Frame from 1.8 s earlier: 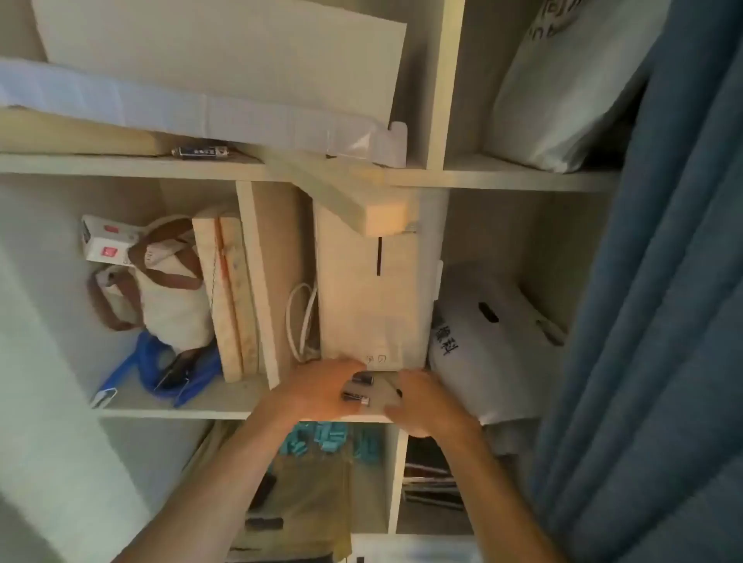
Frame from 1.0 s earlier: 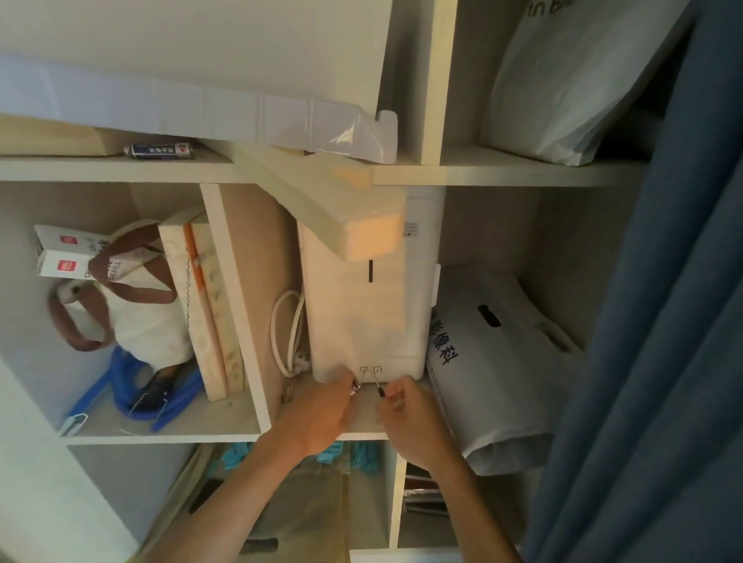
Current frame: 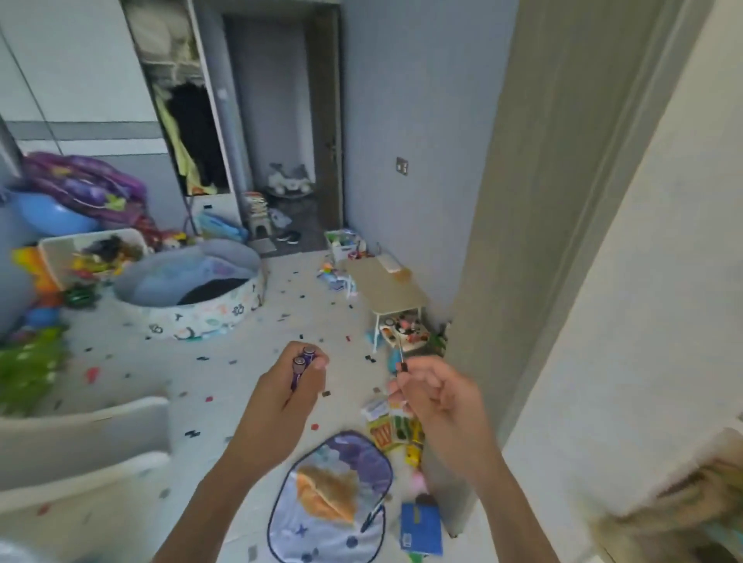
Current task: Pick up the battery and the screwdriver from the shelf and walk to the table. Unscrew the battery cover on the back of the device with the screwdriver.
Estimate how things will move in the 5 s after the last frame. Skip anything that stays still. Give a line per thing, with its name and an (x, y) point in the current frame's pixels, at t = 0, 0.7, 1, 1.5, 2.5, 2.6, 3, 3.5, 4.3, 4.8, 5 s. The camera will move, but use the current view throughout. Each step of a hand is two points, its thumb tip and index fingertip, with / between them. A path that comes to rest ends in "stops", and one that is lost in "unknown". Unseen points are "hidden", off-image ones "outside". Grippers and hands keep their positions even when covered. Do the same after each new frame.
small black screwdriver: (403, 362) (280, 219) (268, 190) (280, 160) (373, 158) (377, 161) (388, 193) (393, 259) (393, 272) stops
blue AA battery: (308, 359) (237, 222) (236, 190) (257, 155) (366, 150) (371, 153) (382, 189) (386, 256) (386, 276) (391, 279) (392, 279)
blue AA battery: (298, 368) (234, 230) (233, 197) (255, 159) (363, 152) (368, 154) (380, 190) (385, 258) (385, 277) (390, 279) (391, 279)
left hand: (318, 356)/(324, 366) (243, 223)/(246, 231) (241, 190)/(244, 196) (261, 156)/(262, 159) (368, 151)/(367, 155) (373, 154)/(372, 158) (383, 191)/(381, 193) (385, 259)/(385, 259) (384, 279)/(387, 278) (390, 282)/(392, 279) (391, 282)/(392, 280)
right hand: (405, 380)/(400, 375) (282, 229)/(279, 227) (270, 195)/(268, 196) (281, 164)/(281, 165) (372, 161)/(372, 161) (376, 164)/(377, 164) (386, 195)/(387, 196) (391, 262)/(392, 261) (391, 275)/(392, 274) stops

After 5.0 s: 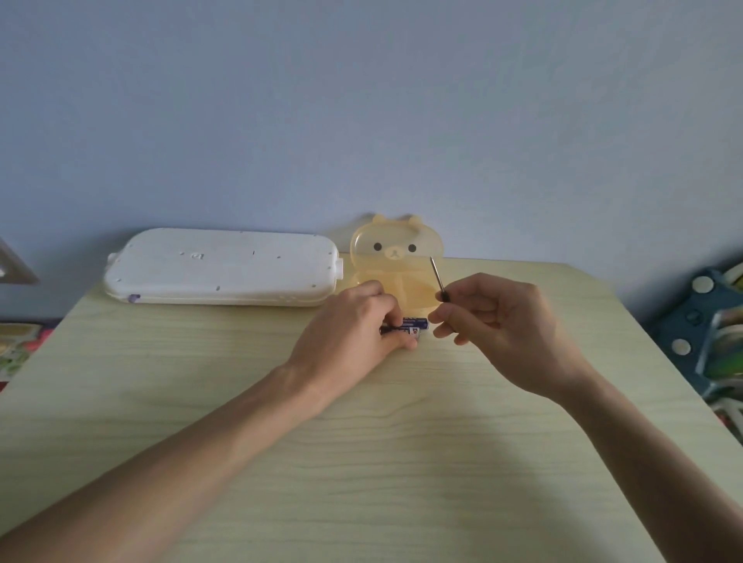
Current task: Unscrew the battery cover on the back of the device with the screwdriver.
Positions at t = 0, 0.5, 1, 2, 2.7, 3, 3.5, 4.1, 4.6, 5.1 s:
small black screwdriver: (442, 291) (450, 295) (412, 301) (358, 378) (286, 393) (260, 406) (279, 390) (274, 399) (288, 394) (441, 326)
white plastic toy device: (223, 266) (235, 268) (219, 321) (330, 418) (337, 421) stops
white battery cover: (229, 257) (231, 256) (218, 306) (330, 403) (335, 407) stops
left hand: (415, 340)/(393, 324) (277, 309)/(265, 245) (215, 363)/(236, 293) (251, 507)/(286, 337) (258, 505)/(295, 352) (257, 505)/(296, 358) (257, 504)/(293, 349) (255, 504)/(293, 346) (257, 502)/(294, 350) (249, 510)/(292, 332)
right hand: (447, 312)/(445, 307) (454, 313)/(450, 310) (419, 316)/(415, 313) (386, 362)/(382, 367) (357, 366)/(310, 380) (272, 361)/(303, 368) (320, 338)/(312, 367) (305, 363)/(308, 373) (326, 362)/(315, 372) (463, 317)/(462, 329)

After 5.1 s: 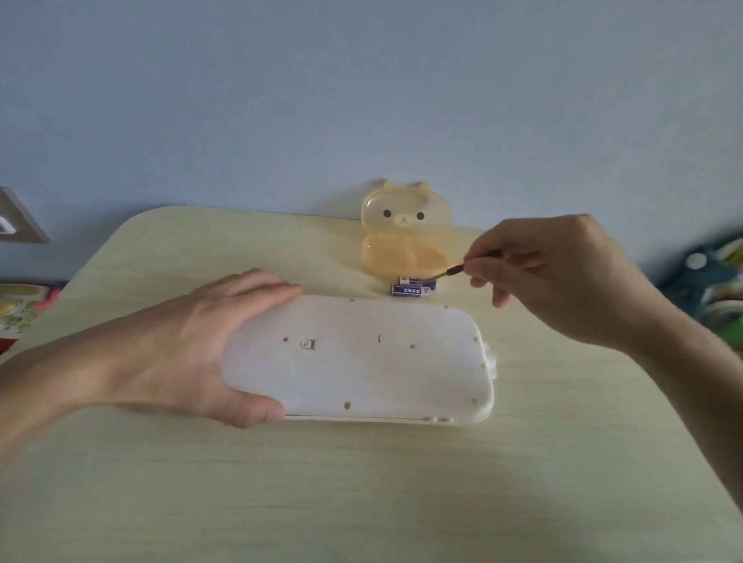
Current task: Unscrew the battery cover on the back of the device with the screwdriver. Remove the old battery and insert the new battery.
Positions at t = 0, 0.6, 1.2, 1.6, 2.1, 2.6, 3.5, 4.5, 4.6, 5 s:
small black screwdriver: (456, 269) (528, 335) (543, 338) stops
white battery cover: (348, 345) (348, 345) (348, 345) (348, 345) (347, 348) (406, 292) (571, 393) hidden hidden hidden
red AA battery: hidden hidden hidden hidden hidden (363, 349) (363, 349) (381, 334) (380, 325) (407, 229)
left hand: (276, 429)/(309, 282) (275, 423)/(296, 284) (290, 421)/(315, 281) (289, 425)/(317, 284) (294, 429)/(332, 314) (289, 435)/(325, 296) (288, 433)/(325, 302) (375, 344)/(384, 334) (373, 337)/(382, 327) (397, 239)/(407, 229)
right hand: (475, 266)/(474, 276) (540, 341)/(539, 341) (340, 374)/(316, 341) (333, 376)/(315, 355) (316, 370)/(316, 349) (402, 319)/(386, 266) (530, 386)/(500, 315) (429, 442)/(398, 304) (431, 442)/(401, 300) (428, 443)/(402, 298)

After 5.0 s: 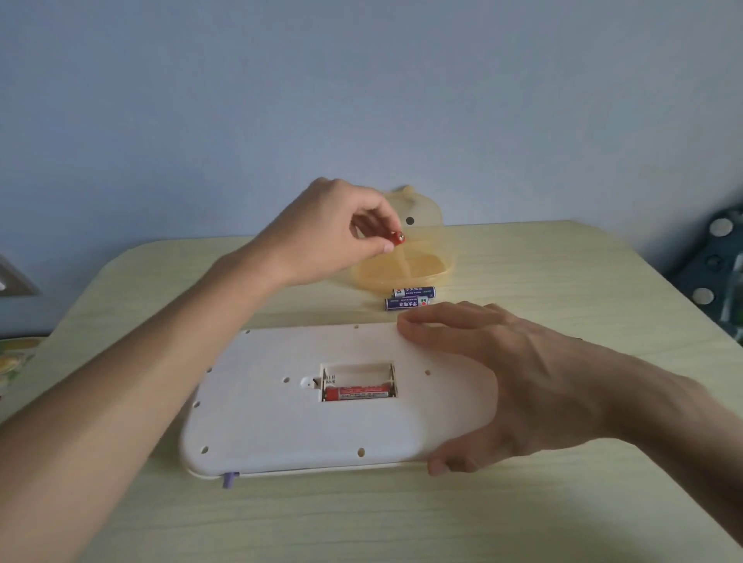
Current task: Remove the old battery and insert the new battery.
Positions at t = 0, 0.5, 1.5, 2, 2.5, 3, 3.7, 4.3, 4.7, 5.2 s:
red AA battery: (394, 237) (391, 268) (382, 271) stops
red AA battery: (358, 392) (358, 392) (358, 392) (358, 392) (358, 392) (363, 397) (382, 375) (394, 266) hidden hidden
left hand: (385, 248)/(393, 236) (387, 263)/(395, 254) (410, 442)/(383, 396) (393, 426)/(384, 399) (390, 413)/(376, 392) (404, 429)/(386, 397) (377, 391)/(390, 370) (384, 268)/(397, 259) (419, 276)/(422, 274) (423, 291)/(421, 287)
right hand: (435, 482)/(393, 314) (434, 480)/(395, 314) (433, 483)/(384, 338) (438, 487)/(389, 325) (439, 484)/(391, 326) (436, 483)/(383, 347) (435, 479)/(390, 321) (431, 475)/(390, 312) (432, 477)/(389, 316) (433, 478)/(388, 323)

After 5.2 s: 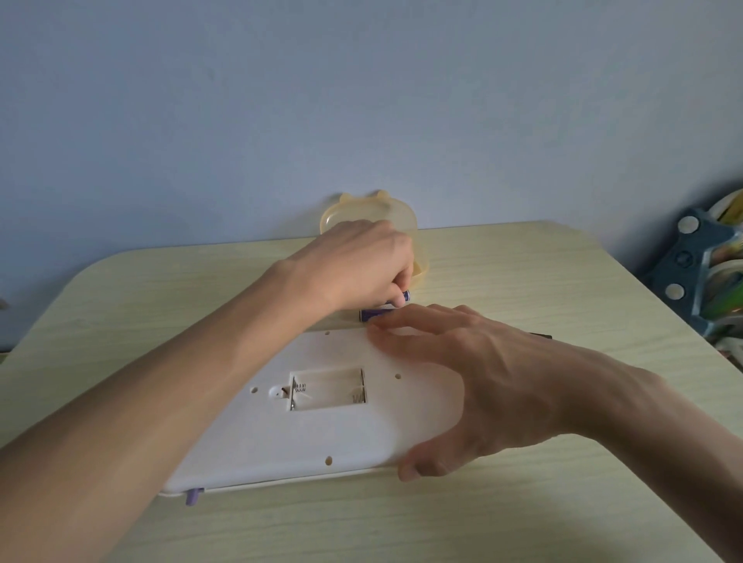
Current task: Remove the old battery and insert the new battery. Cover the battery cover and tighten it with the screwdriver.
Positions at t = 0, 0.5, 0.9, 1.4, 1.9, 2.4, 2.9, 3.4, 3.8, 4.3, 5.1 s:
blue AA battery: (399, 297) (400, 277) (310, 395) (329, 399) stops
blue AA battery: (377, 313) (377, 313) (377, 313) (377, 313) (377, 313) (377, 313) (376, 322) (353, 362) (344, 383) (330, 385) (335, 386)
left hand: (399, 294)/(397, 291) (400, 286)/(400, 286) (323, 406)/(333, 395) (328, 408)/(345, 390) (301, 382)/(340, 392) (364, 303)/(368, 298) (372, 318)/(379, 321) (342, 364)/(385, 336) (348, 382)/(367, 369) (316, 386)/(324, 384) (262, 522)/(343, 351)
right hand: (399, 481)/(358, 327) (400, 486)/(358, 329) (402, 488)/(357, 328) (406, 491)/(359, 327) (404, 487)/(359, 332) (407, 493)/(365, 350) (409, 494)/(363, 347) (407, 493)/(363, 368) (409, 485)/(365, 342) (411, 482)/(370, 339) (544, 411)/(521, 371)

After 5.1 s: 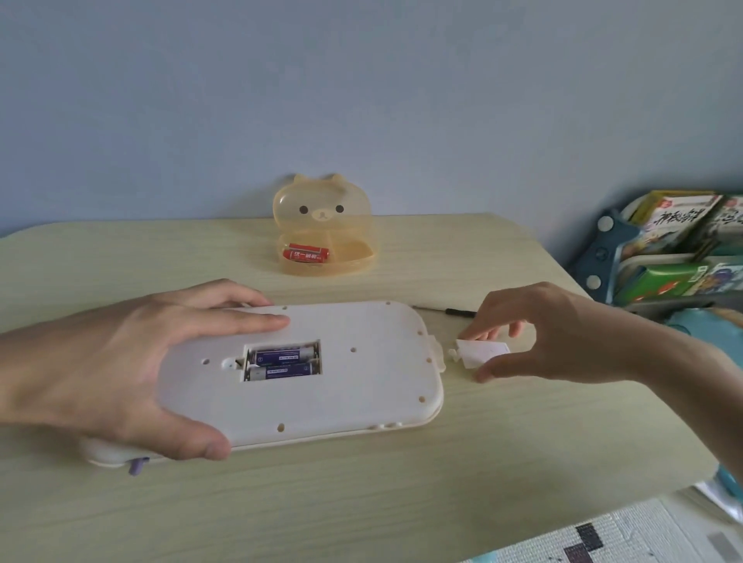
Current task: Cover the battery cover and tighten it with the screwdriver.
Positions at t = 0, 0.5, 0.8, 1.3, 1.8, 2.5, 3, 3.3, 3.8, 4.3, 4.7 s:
small black screwdriver: (448, 311) (448, 311) (448, 311) hidden hidden hidden (451, 312) (458, 270) (319, 303) (311, 324) (282, 322)
white battery cover: (482, 353) (299, 333) (265, 344) (249, 355) (257, 356) (246, 360) (297, 358) stops
left hand: (202, 482)/(291, 321) (260, 363)/(276, 302) (275, 370)/(279, 330) (243, 371)/(253, 350) (254, 375)/(259, 356) (206, 453)/(260, 357) (169, 475)/(246, 320) (202, 475)/(269, 318) (244, 458)/(292, 312) stops
right hand: (477, 377)/(460, 344) (315, 362)/(306, 315) (285, 370)/(277, 326) (314, 388)/(302, 335) (317, 388)/(302, 338) (319, 385)/(298, 352) (469, 327)/(460, 308) (480, 276)/(474, 277) (359, 289)/(346, 283) (348, 309)/(331, 306) (342, 280)/(292, 300)

